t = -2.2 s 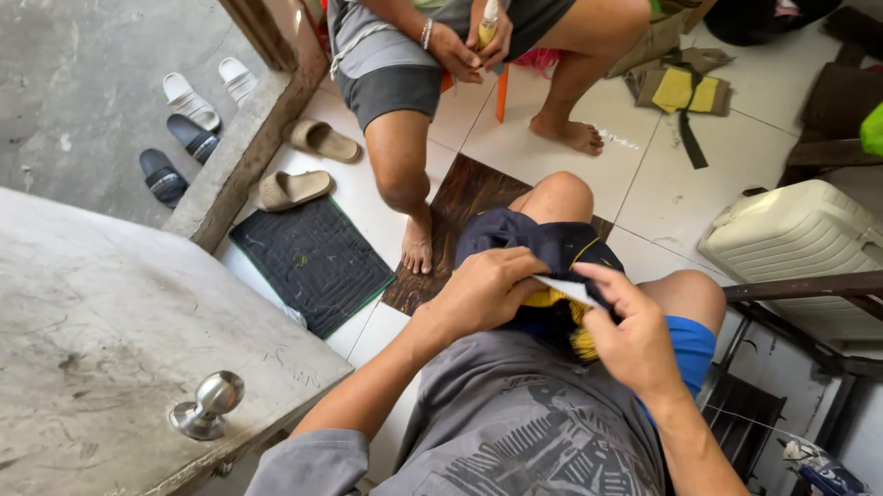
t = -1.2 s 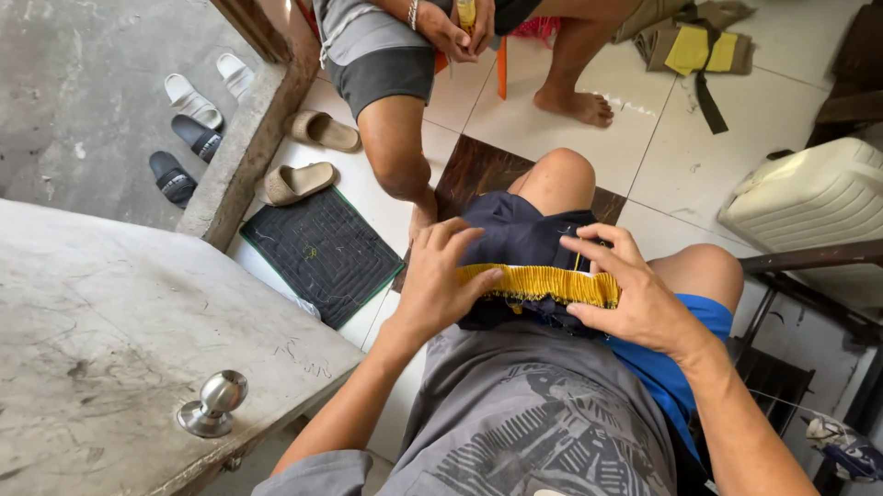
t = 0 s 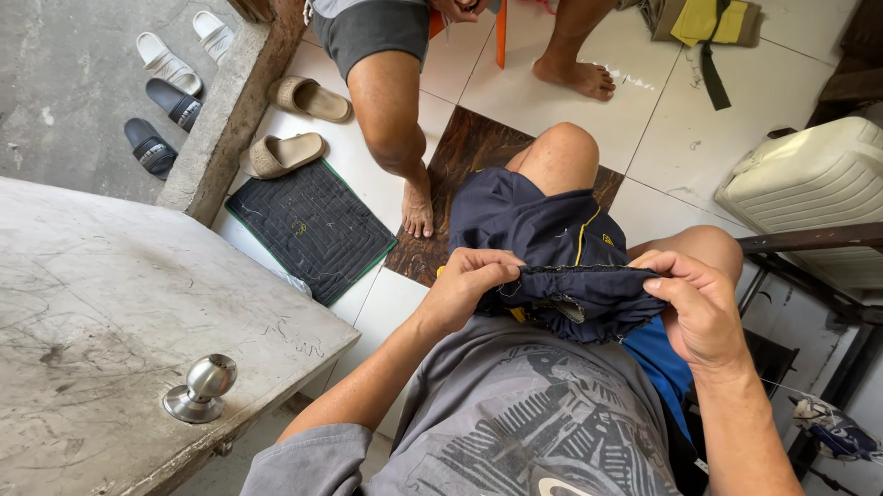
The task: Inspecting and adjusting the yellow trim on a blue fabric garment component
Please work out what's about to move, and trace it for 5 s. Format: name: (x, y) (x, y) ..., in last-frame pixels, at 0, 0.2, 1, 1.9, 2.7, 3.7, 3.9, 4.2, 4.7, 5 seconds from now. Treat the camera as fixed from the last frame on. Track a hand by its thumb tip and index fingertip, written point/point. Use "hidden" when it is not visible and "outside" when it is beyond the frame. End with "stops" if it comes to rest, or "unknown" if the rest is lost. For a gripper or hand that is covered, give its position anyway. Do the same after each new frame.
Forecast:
navy shorts with yellow ribbed waistband: (545, 255) (545, 257) (527, 246) (499, 227) (510, 226) (527, 224) (529, 224) (533, 224) (529, 221) (522, 224)
blue seam ripper: hidden hidden hidden outside hidden (638, 289) (640, 290) (644, 286) (678, 289) (701, 290)
left hand: (507, 271)/(523, 277) (508, 271)/(526, 275) (527, 272)/(533, 263) (497, 258)/(505, 252) (584, 287)/(584, 279) (592, 296)/(596, 283) (595, 295)/(599, 286) (599, 297)/(608, 286) (594, 331)/(595, 326) (582, 303)/(584, 304)
right hand: (655, 288)/(635, 277) (655, 279)/(634, 266) (585, 254)/(576, 240) (615, 184)/(612, 170) unknown

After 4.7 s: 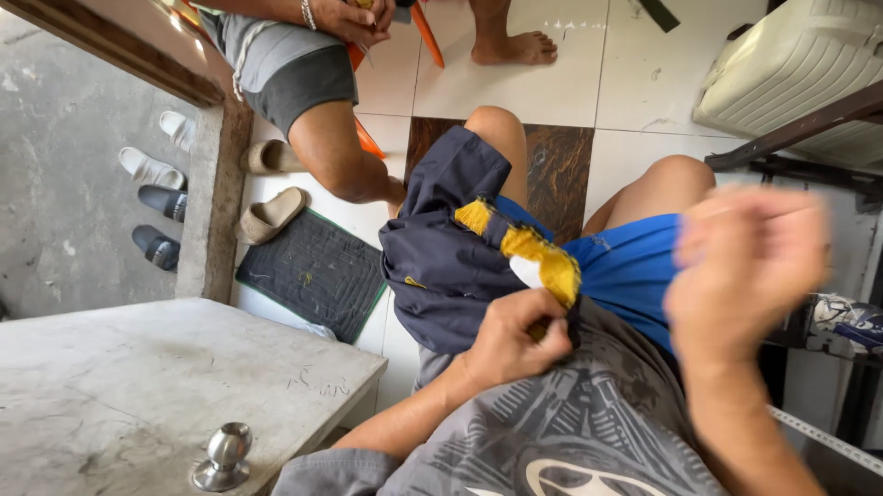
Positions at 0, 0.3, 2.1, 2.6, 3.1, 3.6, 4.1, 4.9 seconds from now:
navy shorts with yellow ribbed waistband: (462, 245) (456, 250) (485, 222) (470, 240) (488, 233) (499, 277) (501, 272) (486, 266)
blue seam ripper: (587, 283) (607, 279) hidden hidden hidden hidden hidden hidden
left hand: (557, 330)/(555, 325) (537, 307)/(540, 307) (565, 285)/(564, 280) (564, 287)/(558, 280) (555, 282)/(545, 303) (539, 250)/(547, 278) (547, 239)/(543, 217) (535, 278)/(522, 270)
right hand: (700, 207)/(704, 220) (578, 289)/(580, 266) unknown

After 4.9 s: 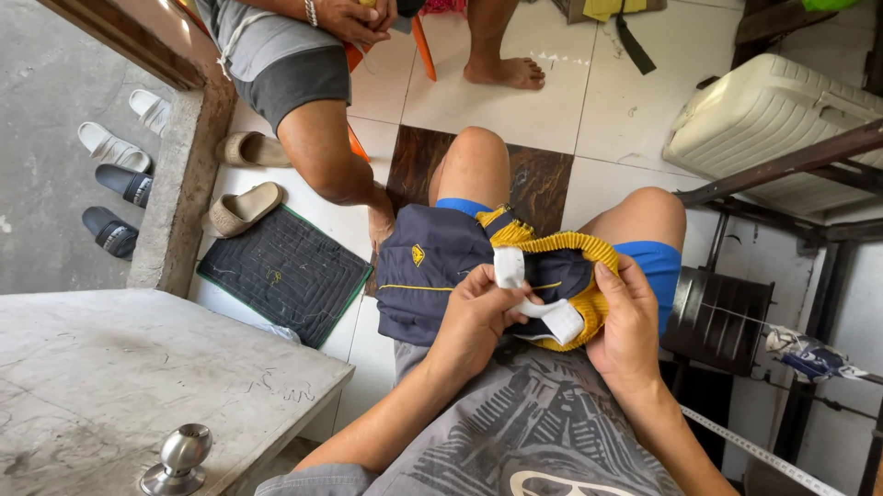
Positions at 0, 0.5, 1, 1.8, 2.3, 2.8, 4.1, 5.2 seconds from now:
blue seam ripper: hidden hidden hidden outside hidden hidden (573, 314) (576, 311)
left hand: (524, 292)/(511, 282) (555, 292)/(552, 295) (545, 288)/(546, 289) (500, 276)/(509, 269) (524, 280)/(496, 241) (521, 279)/(515, 275) (534, 303)/(540, 299) (534, 320)/(530, 317)
right hand: (609, 265)/(602, 260) (577, 291)/(571, 276) (556, 286)/(560, 304) (810, 287)/(810, 281) unknown

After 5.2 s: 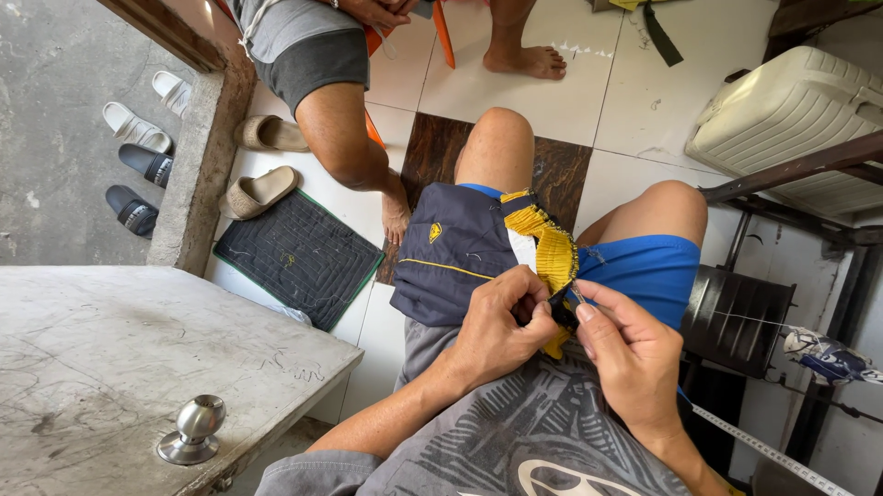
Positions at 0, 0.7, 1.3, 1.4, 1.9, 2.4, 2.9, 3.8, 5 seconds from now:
navy shorts with yellow ribbed waistband: (476, 262) (474, 262) (484, 263) (485, 262) (490, 267) (502, 264) (516, 264) (489, 269) (489, 272)
blue seam ripper: (588, 306) hidden hidden hidden hidden hidden hidden (642, 344) hidden
left hand: (545, 313)/(541, 310) (551, 299)/(544, 281) (544, 273)/(539, 269) (550, 277)/(545, 272) (552, 279)/(551, 300) (568, 269)/(572, 287) (592, 254)/(608, 232) (567, 294)/(573, 290) (559, 312)/(570, 309)
right hand: (583, 316)/(574, 290) (567, 290)/(560, 266) (570, 281)/(572, 282) (567, 282)/(568, 278) (579, 288)/(592, 313) (647, 262)/(616, 252) (600, 294)/(603, 287) (595, 319)/(588, 302) (761, 278)/(756, 289)

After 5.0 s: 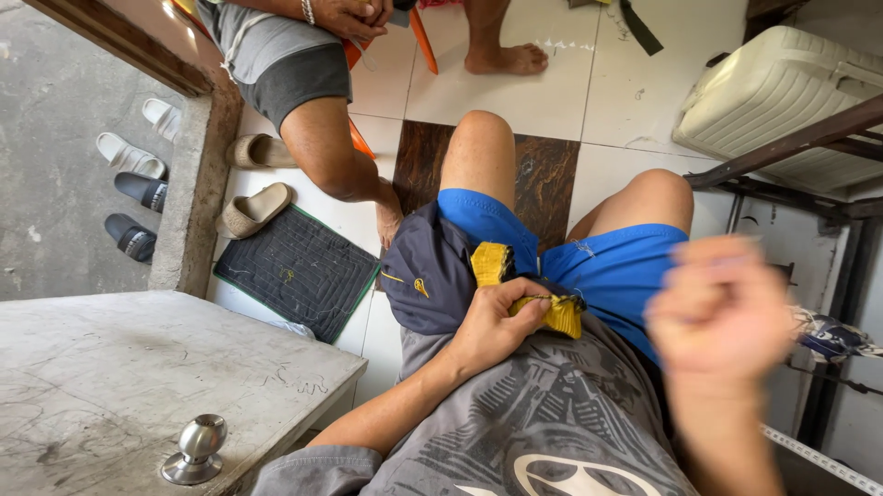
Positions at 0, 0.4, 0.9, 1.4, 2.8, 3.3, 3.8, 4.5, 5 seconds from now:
navy shorts with yellow ribbed waistband: (462, 273) (466, 271) (464, 271) (491, 243) (573, 275) (573, 275) (499, 248) (486, 261) (494, 257)
blue seam ripper: hidden (596, 297) (603, 306) (611, 316) outside outside hidden hidden hidden
left hand: (542, 305)/(553, 301) (551, 300)/(561, 296) (561, 311)/(569, 306) (538, 258)/(504, 278) unknown
right hand: (729, 254)/(726, 265) (567, 296)/(566, 279) (594, 281)/(588, 289) (571, 312)/(572, 295) (793, 270)/(807, 243) (722, 262)/(722, 240) (621, 256)/(614, 239) (572, 283)/(550, 273) (798, 421)/(780, 397)

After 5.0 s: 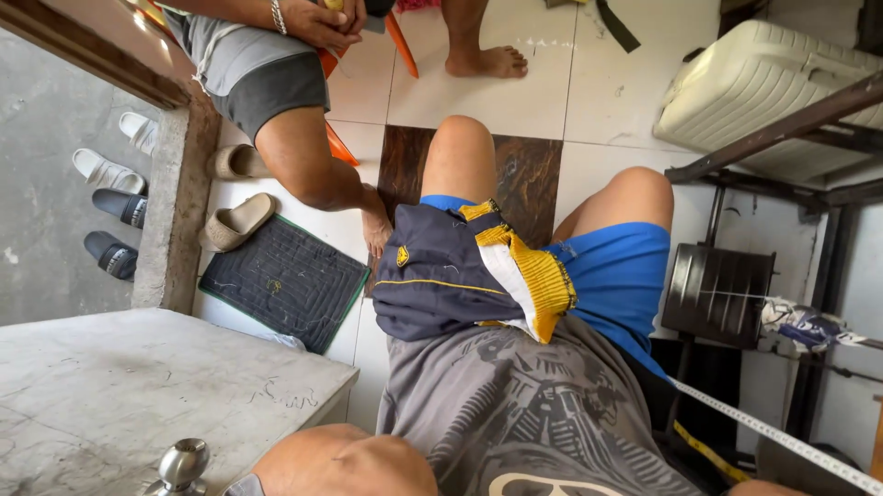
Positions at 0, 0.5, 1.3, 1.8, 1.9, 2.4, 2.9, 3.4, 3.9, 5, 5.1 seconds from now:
navy shorts with yellow ribbed waistband: (469, 271) (469, 271) (474, 257) (481, 257) (482, 256) (483, 254) (486, 261) (483, 260) (488, 276) (493, 276) (501, 268)
right hand: (790, 434)/(772, 409) (772, 376)/(762, 348) (553, 282)/(546, 272) (573, 270)/(565, 275) (576, 270)/(567, 274) (572, 274)/(560, 274) (571, 276)/(565, 296) (553, 286)/(545, 298) (577, 281)/(575, 292) (576, 284)/(590, 302) (578, 305)/(594, 305)

